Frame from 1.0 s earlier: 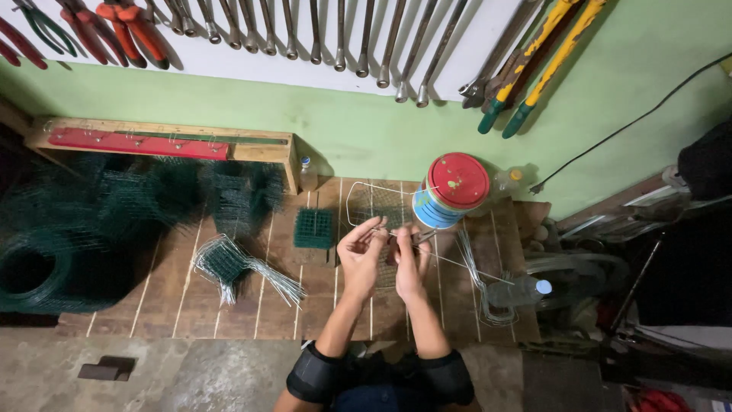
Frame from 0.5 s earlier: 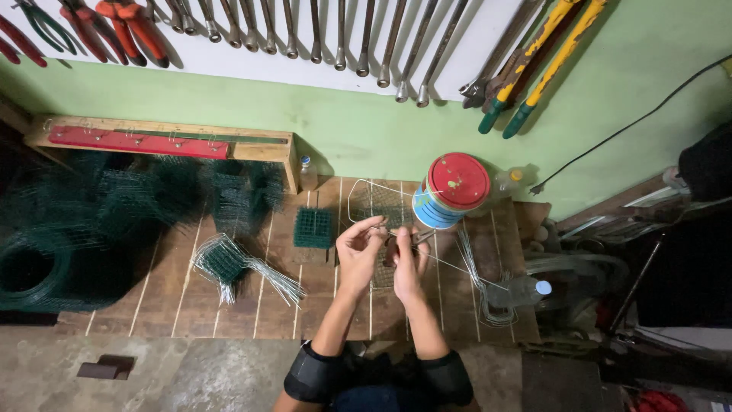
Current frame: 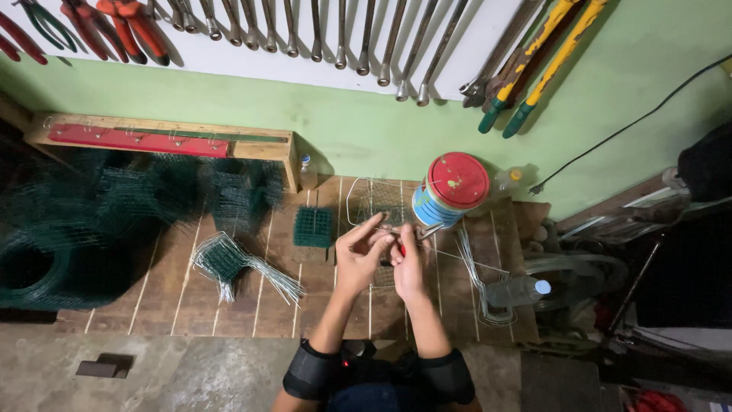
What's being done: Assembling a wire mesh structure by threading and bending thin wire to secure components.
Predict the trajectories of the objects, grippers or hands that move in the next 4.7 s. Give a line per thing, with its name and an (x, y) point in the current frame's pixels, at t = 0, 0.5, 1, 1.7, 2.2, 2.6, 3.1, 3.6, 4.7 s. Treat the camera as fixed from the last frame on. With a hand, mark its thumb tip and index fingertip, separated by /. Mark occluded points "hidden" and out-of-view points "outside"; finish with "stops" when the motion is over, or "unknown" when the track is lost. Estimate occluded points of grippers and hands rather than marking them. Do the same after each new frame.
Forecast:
long bent silver wire: (383, 229) (379, 230) (378, 230) (374, 241) (336, 213) (320, 180) stops
small red-handled pliers: (416, 237) (414, 242) (412, 240) (405, 233) (362, 231) (349, 225) (345, 226) (339, 225) (348, 227)
left hand: (390, 239)/(382, 215) (383, 233)/(377, 216) (378, 236)/(375, 214) (336, 221)/(335, 205) (307, 227)/(290, 224) (301, 227)/(295, 201) (303, 237)/(293, 201) (301, 232)/(285, 197) (305, 232)/(301, 201)
right hand: (408, 228)/(402, 233) (398, 232)/(396, 239) (402, 230)/(396, 235) (395, 225)/(386, 227) (339, 230)/(341, 235) (346, 209)/(335, 215) (332, 218)/(331, 230) (323, 218)/(324, 229) (334, 216)/(330, 224)

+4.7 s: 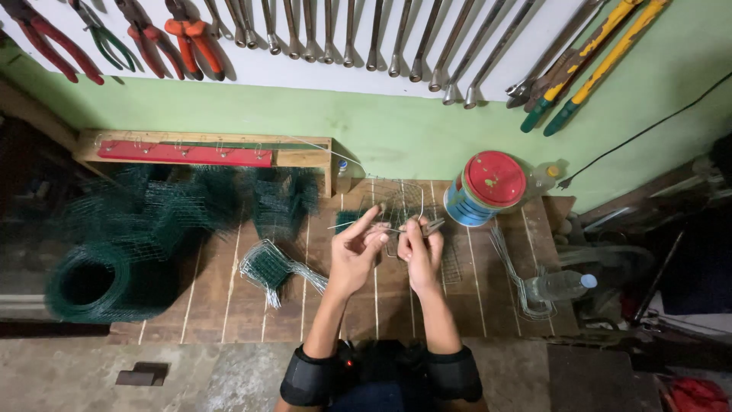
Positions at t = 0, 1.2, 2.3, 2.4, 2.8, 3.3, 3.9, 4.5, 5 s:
long bent silver wire: (398, 185) (396, 189) (434, 185) (445, 186) (468, 198) (463, 196) (479, 197) (480, 196) (471, 195)
small red-handled pliers: (426, 231) (414, 234) (449, 226) (458, 225) (485, 225) (487, 229) (502, 227) (500, 228) (492, 229)
left hand: (385, 238)/(378, 208) (377, 233)/(368, 205) (407, 224)/(399, 198) (410, 224)/(409, 197) (433, 228)/(429, 205) (433, 222)/(425, 208) (446, 229)/(442, 206) (444, 229)/(445, 212) (435, 227)/(430, 213)
right hand: (411, 221)/(407, 229) (398, 227)/(396, 239) (433, 220)/(428, 226) (443, 218)/(439, 228) (473, 217)/(467, 226) (475, 220)/(466, 228) (491, 217)/(484, 225) (488, 219)/(480, 230) (479, 221)/(472, 231)

